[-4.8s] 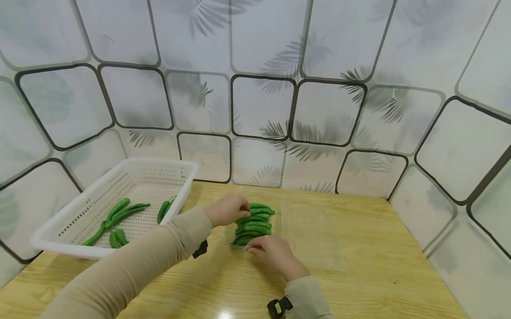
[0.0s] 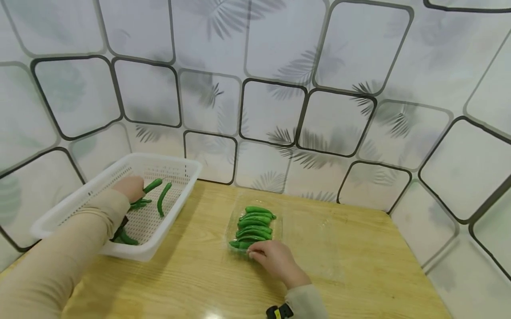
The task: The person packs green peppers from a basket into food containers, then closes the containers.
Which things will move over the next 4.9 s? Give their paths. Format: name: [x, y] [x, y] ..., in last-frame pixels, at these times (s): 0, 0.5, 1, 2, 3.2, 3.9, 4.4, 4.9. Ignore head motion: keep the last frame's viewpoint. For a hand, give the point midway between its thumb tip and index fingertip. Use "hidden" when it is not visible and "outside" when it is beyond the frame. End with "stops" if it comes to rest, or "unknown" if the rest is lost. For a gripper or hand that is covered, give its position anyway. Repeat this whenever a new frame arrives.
pair of green peppers joined at the stems: [158, 191] [155, 176] [168, 165] [237, 182] [256, 200] [263, 207] [263, 207] [257, 208]
left hand: [142, 194] [141, 181] [158, 166] [226, 181] [243, 197] [253, 203] [250, 207] [243, 200]

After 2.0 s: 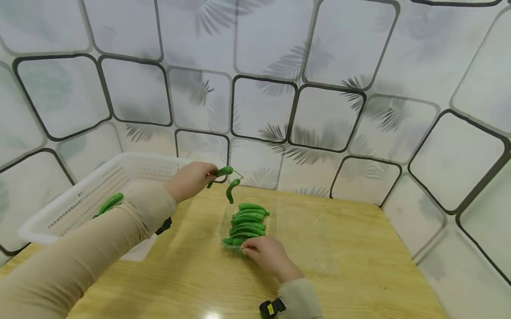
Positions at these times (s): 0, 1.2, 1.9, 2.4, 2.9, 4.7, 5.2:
pair of green peppers joined at the stems: [228, 180] [248, 198] [256, 204] [256, 205] [251, 205] stops
left hand: [218, 179] [236, 195] [245, 201] [243, 205] [236, 198] unknown

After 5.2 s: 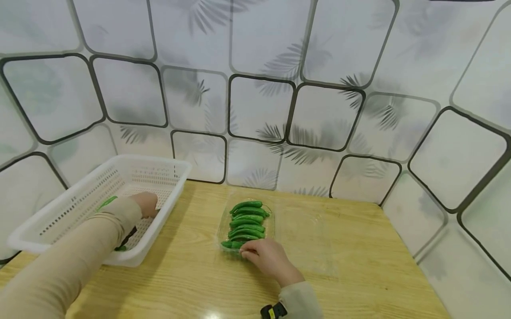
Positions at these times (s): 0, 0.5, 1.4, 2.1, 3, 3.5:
long slender green pepper: hidden [154, 181] [222, 193] [246, 217] [249, 213] [249, 212]
left hand: [155, 216] [142, 191] [212, 194] [238, 206] [237, 208] [234, 205]

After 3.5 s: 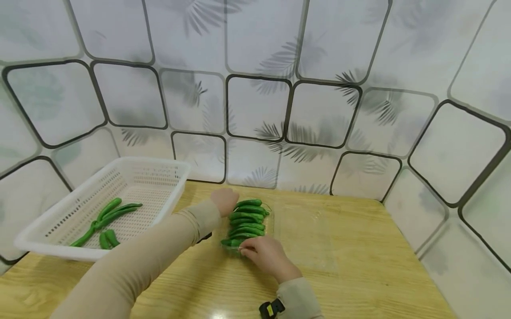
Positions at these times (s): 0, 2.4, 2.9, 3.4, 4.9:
plump light green pepper: [109, 207] hidden hidden [128, 174] [230, 186]

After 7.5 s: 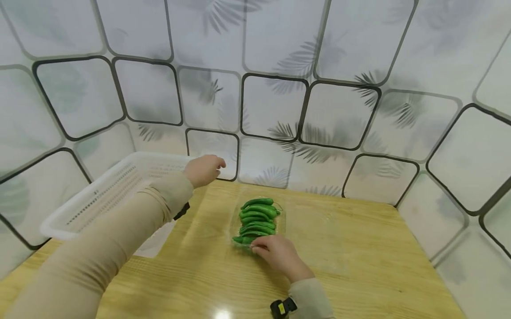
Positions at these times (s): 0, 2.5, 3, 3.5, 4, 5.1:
slim dark green pepper: hidden hidden hidden [158, 174] [182, 169] [258, 216]

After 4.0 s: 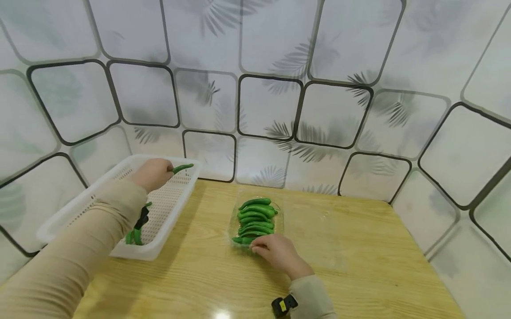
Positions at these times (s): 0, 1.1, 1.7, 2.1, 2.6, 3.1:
slim dark green pepper: [180, 167] [255, 213] [262, 216] [261, 216] [253, 213] [253, 213]
left hand: [174, 174] [250, 204] [254, 212] [252, 212] [244, 205] [219, 190]

